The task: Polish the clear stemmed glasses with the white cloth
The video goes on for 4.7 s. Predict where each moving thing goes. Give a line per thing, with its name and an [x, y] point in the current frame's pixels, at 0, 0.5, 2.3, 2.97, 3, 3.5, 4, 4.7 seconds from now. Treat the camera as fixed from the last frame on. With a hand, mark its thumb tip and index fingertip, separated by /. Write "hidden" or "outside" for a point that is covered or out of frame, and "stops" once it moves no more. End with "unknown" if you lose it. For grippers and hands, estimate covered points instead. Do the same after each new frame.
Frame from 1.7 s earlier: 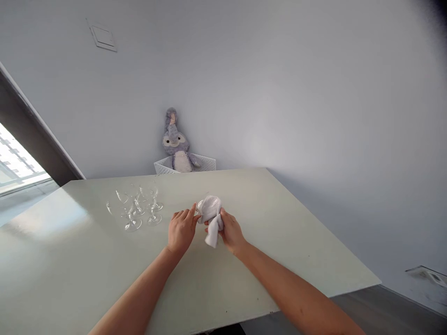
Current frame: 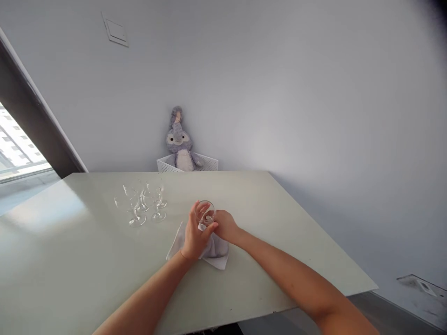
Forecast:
white cloth: [210, 248] [210, 248] [231, 217] [209, 233] [209, 231] [212, 225] [211, 228] [214, 223]
clear stemmed glass: [205, 215] [243, 184] stops
clear stemmed glass: [155, 205] [155, 205] [185, 197] [209, 211] stops
left hand: [215, 223]/[199, 202] [198, 212]/[193, 204] [178, 197]/[178, 196] [213, 216]/[212, 204] [212, 216]/[212, 203] [208, 209]/[212, 204] [206, 208]/[213, 205] [205, 210]/[207, 206]
right hand: [206, 221]/[206, 224] [239, 189]/[238, 192] [241, 202]/[230, 204] [213, 221]/[211, 225] [215, 219]/[211, 224] [213, 226]/[211, 230] [211, 231]/[211, 238] [217, 218]/[214, 225]

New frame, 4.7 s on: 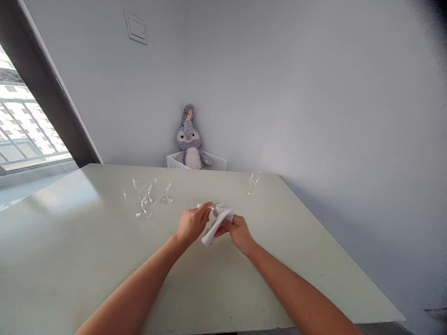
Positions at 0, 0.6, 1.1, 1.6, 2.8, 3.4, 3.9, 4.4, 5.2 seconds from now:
white cloth: [219, 224] [223, 227] [228, 201] [234, 213] [225, 241] [218, 219] [208, 265] stops
clear stemmed glass: [216, 211] [217, 215] [205, 198] [222, 210] [212, 210] [200, 202] [216, 218] [243, 200] [266, 184]
left hand: [210, 210]/[213, 206] [209, 220]/[210, 212] [199, 207]/[198, 202] [216, 217]/[216, 205] [209, 214]/[216, 205] [211, 210]/[199, 195] [224, 224]/[213, 203] [197, 207]/[190, 199] [174, 203]/[166, 202]
right hand: [222, 219]/[219, 226] [229, 227]/[226, 232] [229, 219]/[224, 206] [241, 199]/[231, 208] [225, 222]/[218, 229] [222, 216]/[214, 217] [220, 221]/[218, 214] unknown

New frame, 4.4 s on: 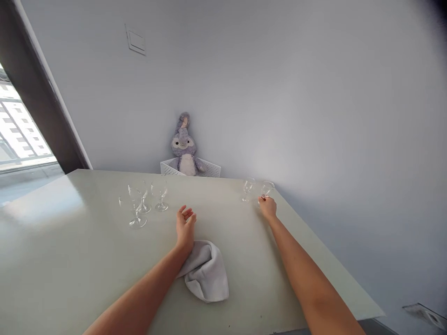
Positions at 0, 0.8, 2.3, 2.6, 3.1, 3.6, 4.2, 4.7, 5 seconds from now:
white cloth: [206, 271] [206, 271] [219, 229] [222, 232] [220, 230] [224, 228] [228, 227] [236, 200] [231, 222]
clear stemmed glass: [240, 206] [260, 191] stops
clear stemmed glass: [159, 195] [159, 195] [213, 210] [218, 215] [217, 214] [217, 211] [222, 217] [208, 205] [228, 225]
left hand: [193, 213]/[187, 206] [171, 210]/[162, 209] [218, 215]/[215, 202] [219, 221]/[221, 206] [219, 218]/[222, 208] [221, 218]/[221, 205] [211, 219]/[208, 216] [201, 216]/[201, 218] [217, 227]/[219, 229]

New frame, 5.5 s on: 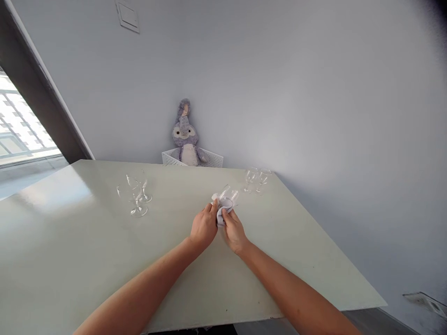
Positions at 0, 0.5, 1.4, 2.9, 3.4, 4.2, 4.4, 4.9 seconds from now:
white cloth: [222, 213] [221, 219] [214, 227] [214, 249] [214, 249] [211, 247] [217, 244] [236, 217]
clear stemmed glass: [228, 198] [212, 201] [200, 195] [253, 185] stops
clear stemmed glass: [131, 196] [131, 196] [131, 196] [131, 196] [131, 196] [131, 196] [135, 199] [206, 198]
left hand: [213, 215]/[219, 202] [219, 207]/[215, 194] [213, 201]/[201, 187] [221, 214]/[220, 203] [200, 195]/[198, 190] [111, 198]/[129, 196] [125, 199]/[136, 199] [202, 197]/[202, 192]
right hand: [226, 207]/[221, 204] [220, 213]/[219, 214] [215, 216]/[210, 217] [249, 194]/[249, 196] [233, 208]/[234, 215] [217, 232]/[228, 235] [221, 223]/[224, 224] [243, 209]/[243, 196]

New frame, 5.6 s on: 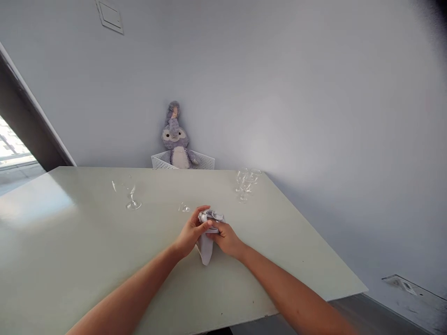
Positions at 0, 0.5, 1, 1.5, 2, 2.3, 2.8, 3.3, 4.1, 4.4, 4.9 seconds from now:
white cloth: [207, 236] [208, 233] [204, 237] [207, 235] [211, 226] [215, 231] [214, 210] [221, 228] [210, 230] [208, 244] [213, 253]
clear stemmed glass: [203, 216] [204, 215] [202, 215] [204, 215] [207, 211] [207, 214] [203, 214] [219, 219] [208, 204] [217, 212] [202, 215]
left hand: [211, 222]/[210, 208] [203, 212]/[208, 205] [204, 215]/[207, 203] [206, 218]/[209, 205] [200, 216]/[203, 207] [199, 217]/[201, 212] [193, 217]/[192, 219] [207, 224]/[210, 216] [204, 216]/[207, 207] [210, 222]/[213, 211] [210, 221]/[198, 201]
right hand: [207, 234]/[201, 223] [209, 234]/[201, 228] [210, 231]/[204, 222] [213, 226]/[208, 219] [216, 221]/[212, 215] [219, 225]/[214, 218] [213, 228]/[209, 221] [229, 206]/[226, 213] [214, 222]/[210, 214] [210, 230]/[205, 222] [207, 237]/[207, 238]

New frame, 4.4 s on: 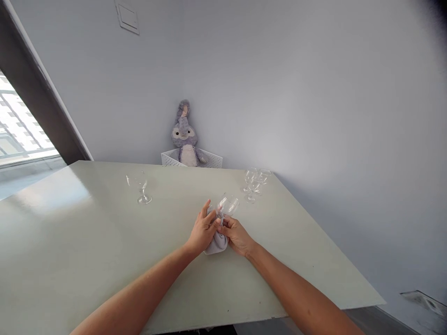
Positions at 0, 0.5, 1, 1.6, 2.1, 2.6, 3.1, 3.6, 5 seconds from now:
white cloth: [217, 240] [221, 250] [211, 221] [210, 237] [208, 247] [220, 225] [211, 236] stops
clear stemmed glass: [226, 209] [211, 212] [194, 201] [193, 201] [202, 206] [193, 201] [197, 208] [224, 214] [265, 189]
left hand: [218, 219]/[221, 208] [219, 218]/[207, 198] [203, 204]/[201, 199] [204, 206]/[205, 199] [216, 218]/[214, 212] [210, 209]/[210, 212] [210, 210]/[210, 209] [221, 226]/[224, 219] [133, 201]/[138, 202]
right hand: [219, 227]/[214, 219] [215, 234]/[214, 235] [213, 239]/[200, 238] [217, 225]/[216, 219] [216, 225]/[213, 231] [224, 219]/[221, 219] [221, 224]/[214, 222] [218, 222]/[217, 217] [267, 202]/[268, 198]

